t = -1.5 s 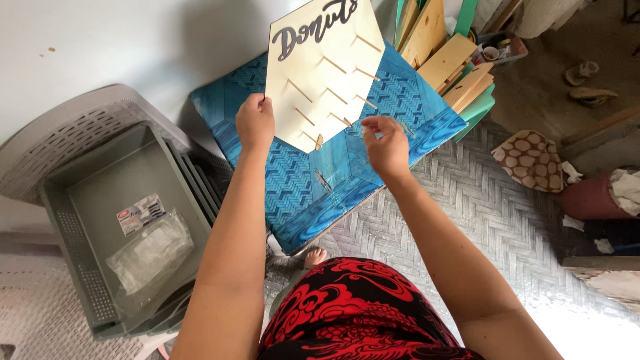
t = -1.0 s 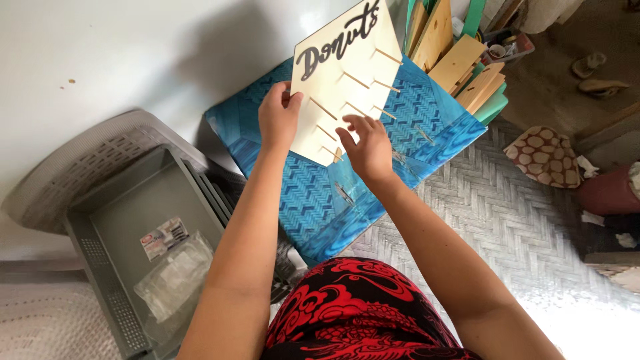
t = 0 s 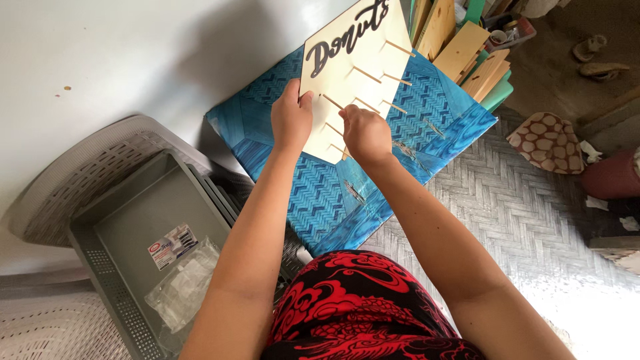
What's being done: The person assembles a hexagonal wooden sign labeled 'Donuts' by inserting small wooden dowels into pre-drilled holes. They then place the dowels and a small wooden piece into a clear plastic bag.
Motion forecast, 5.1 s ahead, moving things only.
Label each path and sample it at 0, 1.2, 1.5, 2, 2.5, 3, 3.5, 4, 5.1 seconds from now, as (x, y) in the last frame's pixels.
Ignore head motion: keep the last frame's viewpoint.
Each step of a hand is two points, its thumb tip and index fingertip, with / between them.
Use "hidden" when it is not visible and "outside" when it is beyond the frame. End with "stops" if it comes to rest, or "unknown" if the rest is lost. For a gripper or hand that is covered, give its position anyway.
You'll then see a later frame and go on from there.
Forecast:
small wooden dowel: (333, 102) (405, 140) (401, 141) (374, 146) stops
left hand: (310, 91)/(307, 85) (314, 94)/(308, 86) (314, 97)/(308, 90) (317, 92)/(310, 83) (316, 81)/(310, 78) (320, 79)/(315, 76) (321, 81)/(315, 79) (319, 82)/(315, 82) (320, 87)/(317, 83)
right hand: (343, 113)/(346, 116) (407, 151)/(408, 149) (404, 153)/(403, 151) (422, 113)/(422, 114) (371, 88)/(377, 81) (375, 79)/(380, 85) (377, 82)/(386, 90) (378, 81)/(378, 87) (369, 79)/(375, 82)

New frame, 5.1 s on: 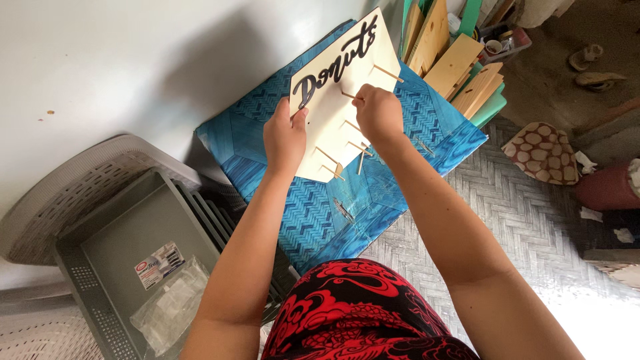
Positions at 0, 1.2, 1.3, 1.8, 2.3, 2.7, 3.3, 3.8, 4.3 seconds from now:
small wooden dowel: (349, 96) (384, 156) (380, 157) (363, 162) stops
right hand: (353, 98)/(360, 101) (381, 163)/(384, 163) (378, 163)/(381, 162) (414, 117)/(413, 120) (390, 77)/(397, 66) (385, 78)/(389, 77) (388, 74)/(391, 77) stops

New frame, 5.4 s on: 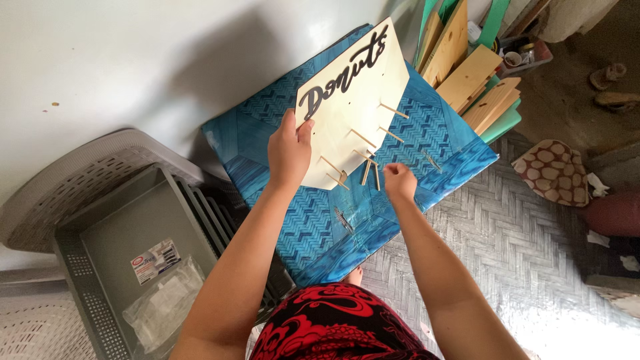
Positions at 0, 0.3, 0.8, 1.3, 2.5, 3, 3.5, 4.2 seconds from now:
small wooden dowel: (331, 165) (331, 165) (327, 157) (328, 155) (398, 163) (388, 166) (379, 177) (379, 177)
left hand: (310, 122)/(304, 122) (310, 119)/(306, 118) (307, 140)/(303, 128) (308, 142)/(305, 132) stops
right hand: (386, 167)/(388, 167) (385, 158)/(385, 154) (327, 167)/(334, 159) (333, 164)/(340, 170) (396, 171)/(401, 167) (386, 173)/(390, 170) (394, 160)/(395, 160) (362, 140)/(367, 138)

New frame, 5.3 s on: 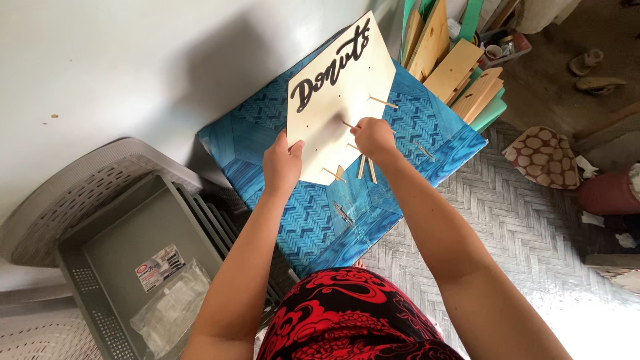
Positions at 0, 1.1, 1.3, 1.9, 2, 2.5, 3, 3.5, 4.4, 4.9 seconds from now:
small wooden dowel: (348, 124) (353, 123) (369, 111) (390, 156) (386, 161) (376, 170) stops
small wooden dowel: (384, 102) (384, 102) (384, 102) (384, 102) (384, 102) (384, 102) (384, 102) (375, 99) (382, 97) (416, 132)
right hand: (351, 128)/(357, 137) (357, 125)/(357, 137) (377, 119)/(368, 122) (389, 164)/(391, 161) (385, 168)/(387, 165) (387, 159)/(387, 158) (386, 106)/(394, 93) (382, 108)/(385, 110) (388, 103)/(393, 105) (414, 139)/(415, 141)

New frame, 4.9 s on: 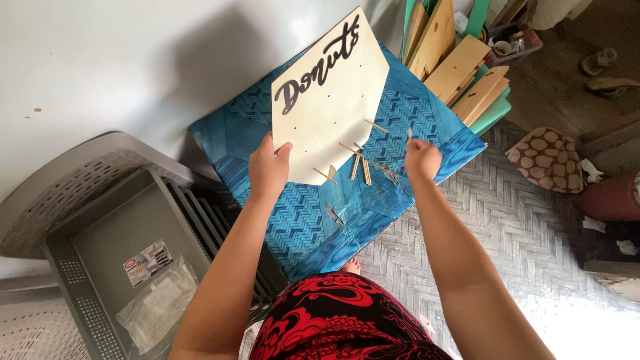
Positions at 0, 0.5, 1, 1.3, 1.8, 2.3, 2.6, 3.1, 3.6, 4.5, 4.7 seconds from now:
small wooden dowel: (410, 135) (377, 165) (370, 174) stops
small wooden dowel: (376, 126) (376, 126) (376, 126) (371, 124) (370, 123) (371, 124) (381, 126) (378, 164) (371, 176) stops
right hand: (409, 142)/(410, 143) (378, 169)/(380, 169) (400, 135)/(399, 135) (379, 129)/(389, 121) (376, 132)/(381, 132) (379, 132)/(382, 133) (387, 134)/(389, 136) (382, 173)/(382, 173) (380, 166)/(380, 166) (351, 157)/(356, 158) (352, 156)/(355, 157)

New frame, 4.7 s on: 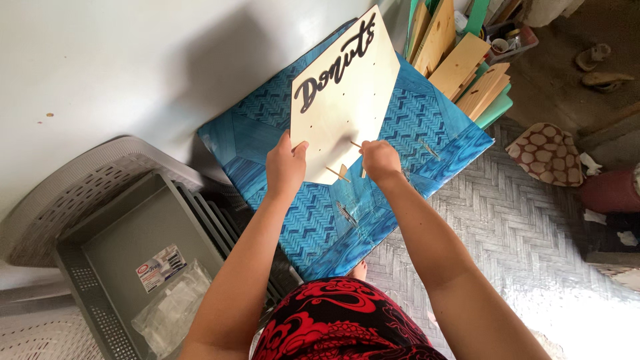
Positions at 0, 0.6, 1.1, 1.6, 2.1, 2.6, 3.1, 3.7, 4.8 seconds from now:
small wooden dowel: (356, 144) (356, 146) (359, 150) (380, 147) (395, 161) (385, 169) stops
right hand: (364, 152)/(366, 152) (362, 151)/(366, 153) (368, 151)/(369, 153) (384, 152)/(386, 154) (395, 167)/(398, 169) (393, 167)/(394, 165) (340, 169)/(347, 166) (341, 175)/(345, 177) (335, 175)/(337, 178)

